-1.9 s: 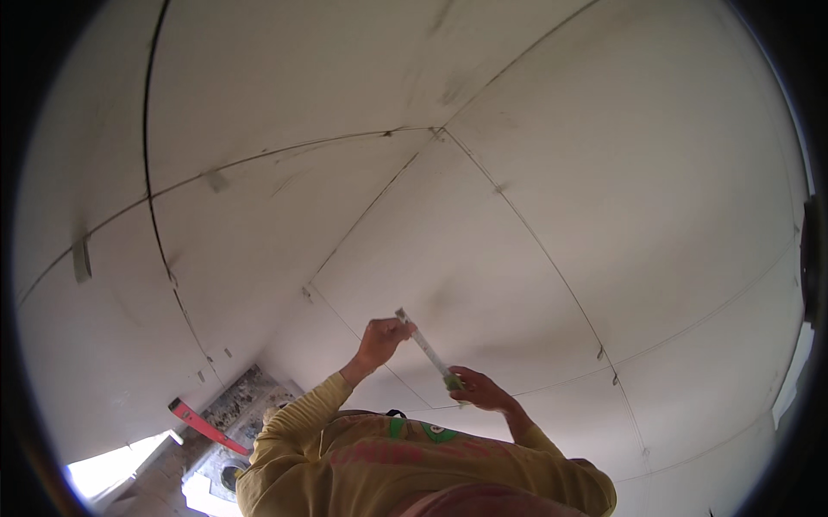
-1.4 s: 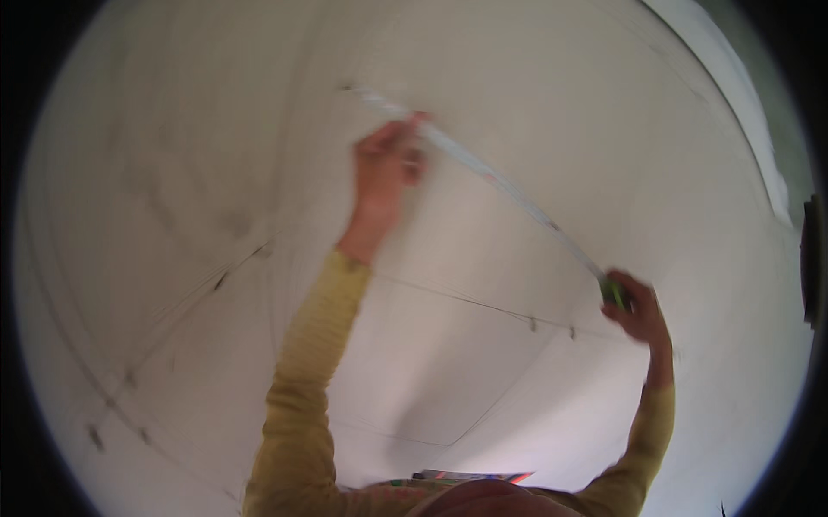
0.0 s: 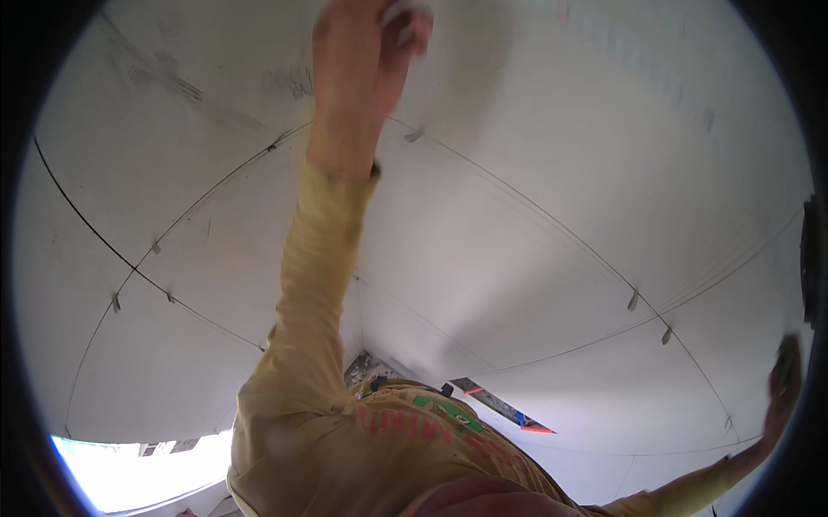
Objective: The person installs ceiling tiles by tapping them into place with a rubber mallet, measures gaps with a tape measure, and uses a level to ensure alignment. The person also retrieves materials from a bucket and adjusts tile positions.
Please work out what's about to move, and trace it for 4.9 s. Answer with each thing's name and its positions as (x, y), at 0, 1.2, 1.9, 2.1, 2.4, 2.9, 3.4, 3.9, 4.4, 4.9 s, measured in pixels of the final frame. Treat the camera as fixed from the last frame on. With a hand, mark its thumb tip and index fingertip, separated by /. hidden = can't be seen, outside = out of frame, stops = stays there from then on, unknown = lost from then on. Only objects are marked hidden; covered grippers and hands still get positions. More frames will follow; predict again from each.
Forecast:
green tape measure: (787, 359) (617, 368) (612, 349) (612, 346) (610, 343) (611, 345) (612, 344) (612, 344) (611, 387) hidden
left hand: outside (381, 173)/(383, 177) (384, 168)/(385, 173) (381, 167)/(381, 171) (381, 167)/(379, 170) (382, 168)/(382, 172) (383, 168)/(381, 168) (383, 168)/(381, 170) (369, 179)/(372, 185) outside

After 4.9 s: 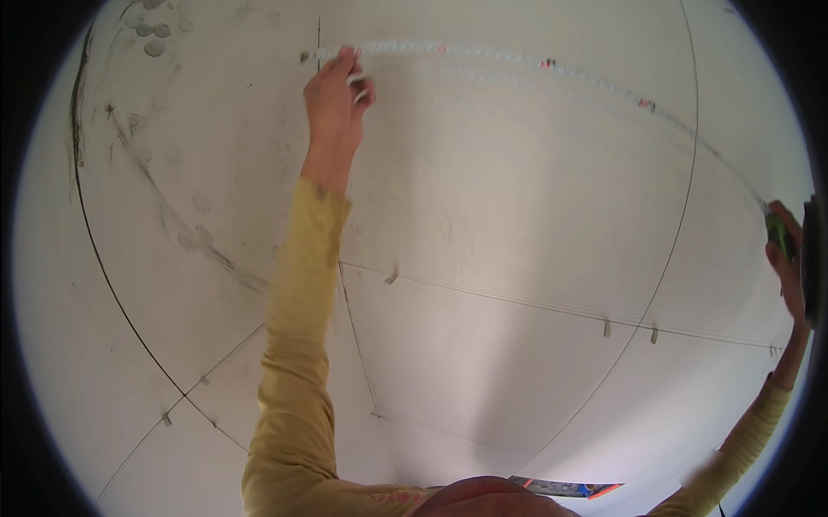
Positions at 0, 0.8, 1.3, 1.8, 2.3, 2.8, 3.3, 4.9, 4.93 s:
green tape measure: (779, 233) (725, 62) hidden hidden hidden hidden hidden hidden hidden
left hand: (341, 51)/(351, 58) outside outside outside outside outside outside outside outside
right hand: (759, 250)/(763, 217) (715, 55)/(708, 36) (711, 33)/(705, 17) (703, 12)/outside (704, 12)/(694, 1) (705, 15)/(698, 8) stops

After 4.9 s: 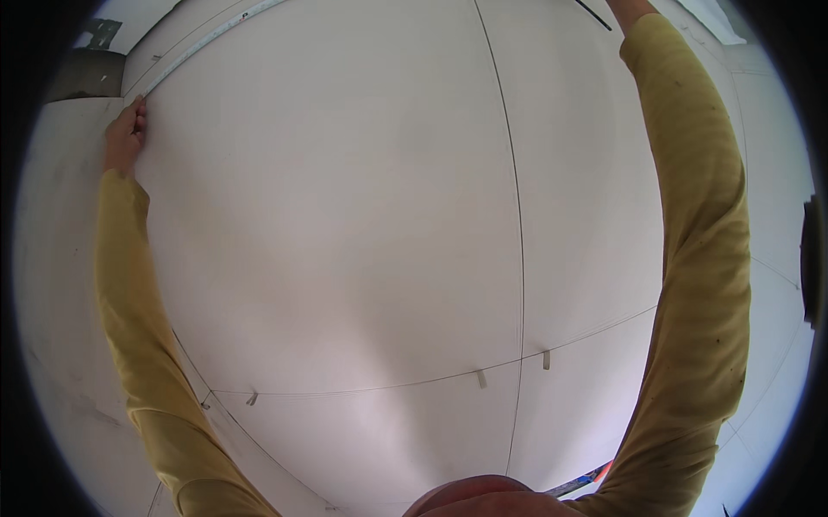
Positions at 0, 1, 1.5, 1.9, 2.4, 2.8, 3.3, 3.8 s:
green tape measure: hidden hidden outside (582, 280) (445, 507) outside (545, 493) (535, 485)
left hand: (141, 99)/(144, 103) (139, 95)/(143, 99) (131, 112)/(131, 113) (124, 137)/(130, 149) (417, 503)/(419, 506) outside outside (357, 514)/(361, 514)

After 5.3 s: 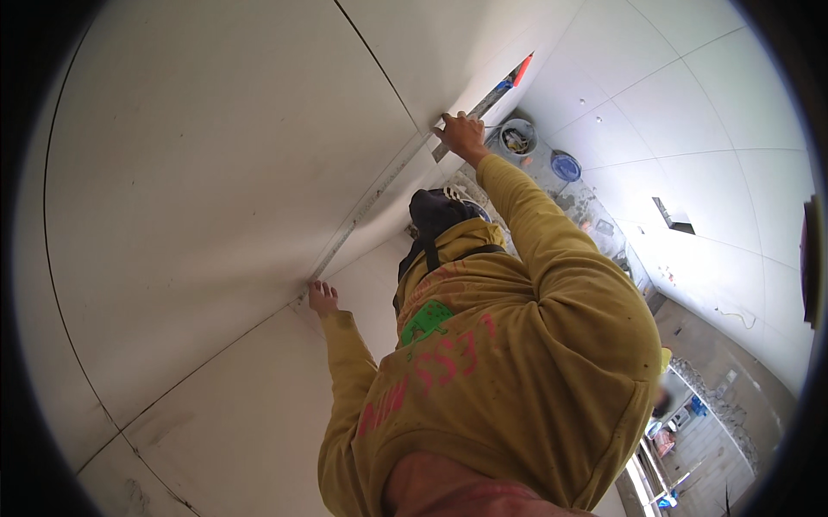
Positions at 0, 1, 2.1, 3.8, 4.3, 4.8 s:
left hand: (308, 282)/(314, 281) (307, 284)/(312, 284) (307, 284)/(312, 283) (203, 479)/(207, 467) unknown
right hand: (434, 130)/(444, 119) (432, 130)/(443, 120) (432, 129)/(442, 119) (669, 34)/(671, 25) unknown

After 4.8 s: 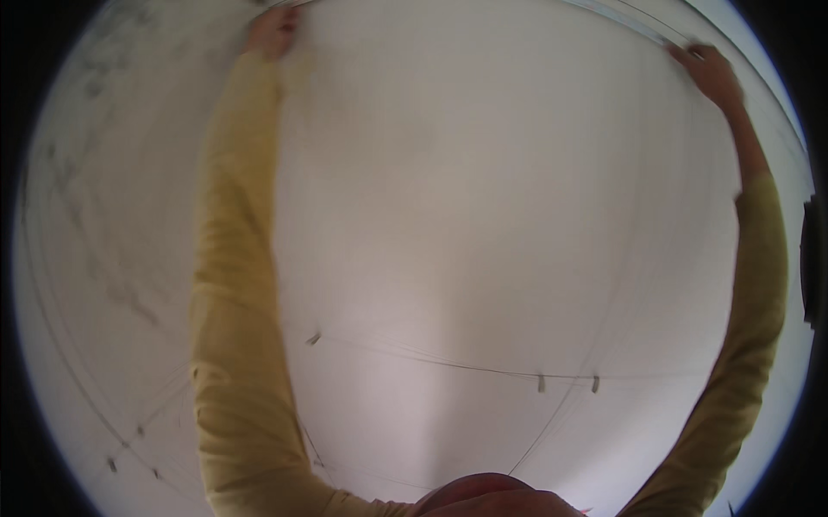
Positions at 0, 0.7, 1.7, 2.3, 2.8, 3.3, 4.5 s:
green tape measure: (692, 54) hidden hidden hidden hidden (663, 379) outside
left hand: (293, 17)/(296, 17) (263, 1)/(274, 1) (266, 2)/(275, 4) outside/(272, 0) (266, 6)/outside (258, 122)/(264, 139) outside
right hand: (668, 47)/(693, 48) (661, 25)/(683, 31) unknown

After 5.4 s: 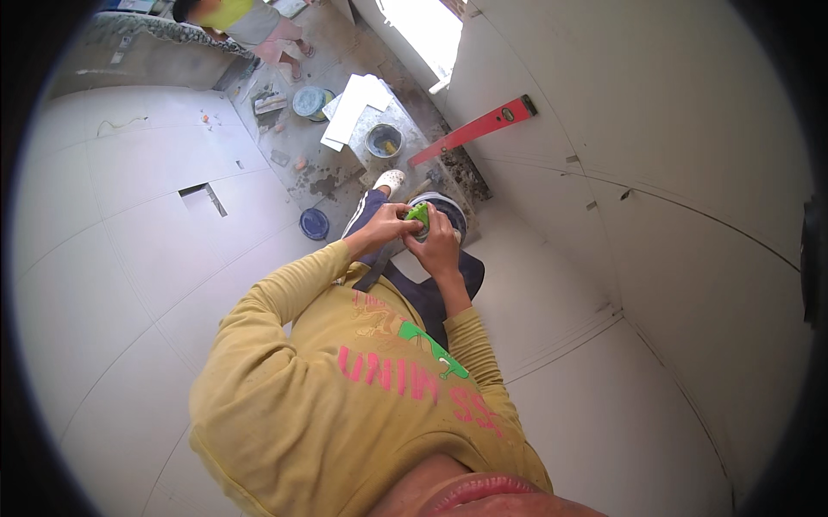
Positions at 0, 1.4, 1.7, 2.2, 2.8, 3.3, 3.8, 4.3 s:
green tape measure: (417, 217) hidden hidden hidden (439, 63) hidden hidden hidden
rubber mallet with wooden handle: (426, 182) (426, 182) (426, 182) (416, 193) (446, 200) (534, 316) hidden hidden
left hand: (421, 225)/(421, 218) (377, 200)/(375, 191) (377, 206)/(376, 196) (373, 202)/(375, 191) (379, 189)/(380, 178) (496, 255)/(499, 249) unknown
right hand: (407, 235)/(430, 204) (404, 110)/(402, 113) (409, 197)/(411, 197) (431, 177)/(438, 176) (465, 186)/(463, 191) (489, 304)/(483, 307) outside unknown

